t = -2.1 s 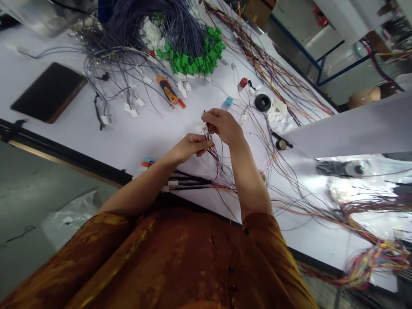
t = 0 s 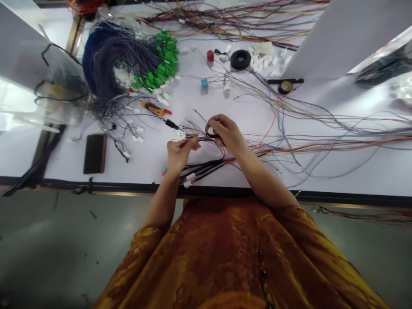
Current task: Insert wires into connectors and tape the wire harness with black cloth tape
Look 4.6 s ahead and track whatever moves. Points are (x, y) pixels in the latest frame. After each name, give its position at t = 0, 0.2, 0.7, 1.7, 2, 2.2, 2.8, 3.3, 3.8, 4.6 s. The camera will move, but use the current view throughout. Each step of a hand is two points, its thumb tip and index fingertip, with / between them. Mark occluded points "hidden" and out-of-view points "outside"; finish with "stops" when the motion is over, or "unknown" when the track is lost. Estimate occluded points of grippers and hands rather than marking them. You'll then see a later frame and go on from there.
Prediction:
small black cloth tape roll: (211, 130) (204, 130) (213, 124) (209, 134) (209, 133) (212, 128) (207, 128) (223, 131) (212, 127) (219, 124)
left hand: (197, 137)/(197, 143) (198, 138)/(199, 140) (192, 135)/(194, 142) (200, 136)/(198, 137) (203, 146)/(202, 144) (195, 137)/(194, 137) (202, 142)/(200, 142) (208, 126)/(204, 136) (217, 144)/(216, 139) (201, 129)/(202, 132)
right hand: (209, 121)/(210, 125) (202, 122)/(205, 124) (208, 111)/(215, 119) (200, 132)/(203, 131) (197, 132)/(201, 131) (208, 126)/(206, 123) (205, 125)/(203, 125) (220, 128)/(218, 126) (215, 126)/(216, 129) (220, 126)/(222, 116)

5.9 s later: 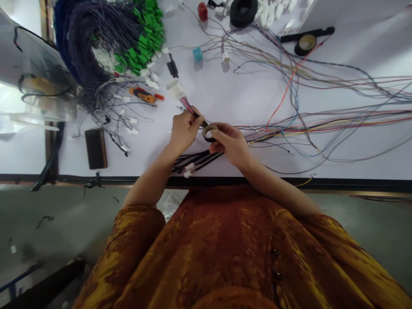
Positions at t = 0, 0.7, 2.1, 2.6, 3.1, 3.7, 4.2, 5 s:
multicolored wire harness: (216, 149) (222, 143) (221, 140) (220, 138) (222, 142) (219, 146) (225, 142) (220, 137)
small black cloth tape roll: (210, 133) (200, 124) (228, 109) (259, 93) stops
light blue connector: (198, 53) (198, 53) (198, 53) (198, 53) (198, 53) (198, 53) (198, 53) (190, 118)
white connector with wires: (225, 58) (225, 58) (225, 58) (225, 58) (225, 58) (225, 58) (220, 51) (222, 72)
left hand: (206, 115)/(201, 121) (206, 132)/(209, 132) (205, 119)/(202, 120) (200, 122)/(201, 120) (179, 128)/(182, 133) (197, 124)/(200, 124) (200, 122)/(203, 123) (190, 110)/(186, 109)
right hand: (209, 128)/(210, 126) (199, 113)/(199, 120) (215, 118)/(220, 116) (203, 125)/(211, 129) (216, 133)/(213, 115) (212, 137)/(211, 125) (219, 49)/(215, 45) (220, 78)/(224, 88)

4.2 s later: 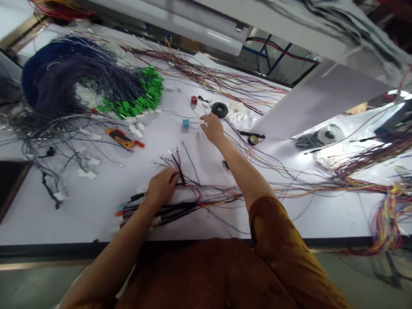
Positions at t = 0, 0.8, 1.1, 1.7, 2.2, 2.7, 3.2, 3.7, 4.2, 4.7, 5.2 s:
multicolored wire harness: (198, 197) (196, 196) (196, 196) (196, 196) (196, 196) (192, 200) (195, 196) (194, 195) (193, 196) (191, 199) (189, 199)
light blue connector: (185, 124) (165, 166) (164, 170) (165, 166) (171, 178) (165, 175) (166, 183) (165, 185) (165, 183) (164, 172) (167, 169)
white connector with wires: (203, 125) (205, 142) (209, 131) (205, 132) stops
red connector: (194, 100) (194, 100) (206, 115) stops
left hand: (177, 175)/(178, 174) (173, 168)/(167, 163) (170, 171)/(169, 165) (165, 168)/(170, 165) (167, 172)/(171, 176) (167, 177)/(171, 167) (165, 179)/(170, 184) (165, 181)/(171, 184) (165, 180)/(170, 183) (165, 173)/(169, 171) (154, 160)/(168, 167)
right hand: (202, 124)/(200, 120) (201, 146)/(203, 151) (229, 126)/(228, 131) (205, 146)/(204, 144) (180, 172)/(181, 172) (178, 177)/(177, 177) (183, 173)/(185, 174) (189, 167)/(191, 170) (191, 160)/(193, 164) (181, 159)/(184, 163) (172, 173)/(177, 177)

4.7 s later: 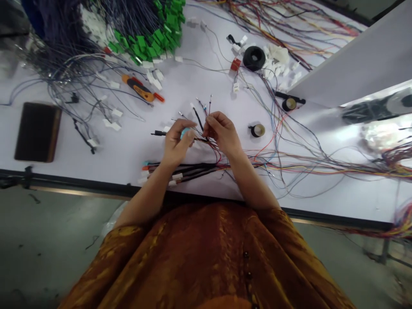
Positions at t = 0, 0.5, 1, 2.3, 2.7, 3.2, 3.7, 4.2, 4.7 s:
light blue connector: (185, 132) (184, 131) (182, 125) (186, 133) (192, 136) (193, 140) (198, 138) (192, 137) (190, 139)
left hand: (192, 128)/(193, 129) (178, 114)/(191, 125) (187, 131)/(186, 119) (183, 116)/(188, 131) (193, 125)/(187, 136) (195, 129)/(189, 139) (196, 130)/(197, 137) (199, 135)/(197, 135) (198, 136)/(194, 140)
right hand: (208, 115)/(209, 122) (197, 132)/(201, 137) (212, 112)/(216, 118) (197, 138)/(201, 144) (195, 140)/(199, 146) (196, 142)/(200, 149) (217, 134)/(215, 137) (220, 138)/(222, 140) (227, 135)/(226, 140)

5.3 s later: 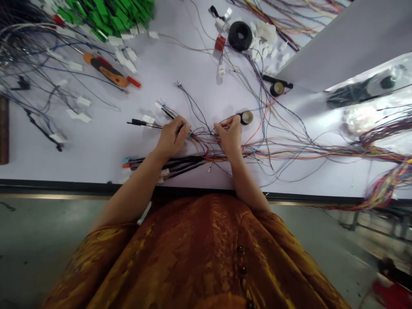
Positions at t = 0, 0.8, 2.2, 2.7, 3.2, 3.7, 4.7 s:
light blue connector: (189, 134) (176, 122) hidden (172, 118) (173, 118) (174, 118) hidden
left hand: (188, 125)/(188, 131) (171, 104)/(180, 117) unknown
right hand: (216, 125)/(225, 121) (195, 96)/(195, 92) (191, 124)/(189, 127) (194, 123)/(192, 130) (193, 127)/(191, 133) (190, 127)/(189, 135) (194, 125)/(194, 131)

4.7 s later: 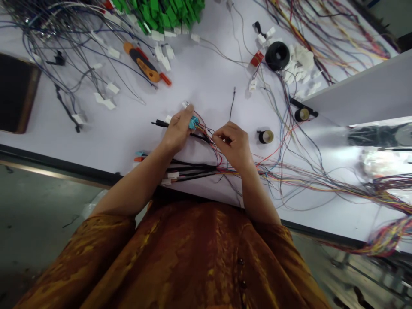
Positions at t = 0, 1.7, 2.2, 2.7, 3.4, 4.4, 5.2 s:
light blue connector: hidden (190, 120) (191, 119) (198, 134) (196, 127) (202, 112) (202, 112)
right hand: (216, 135)/(215, 141) (248, 130)/(244, 136) (224, 155)/(223, 159) (223, 133)/(218, 136) (235, 154)/(235, 158) (235, 155)/(230, 153) (233, 158)/(232, 164)

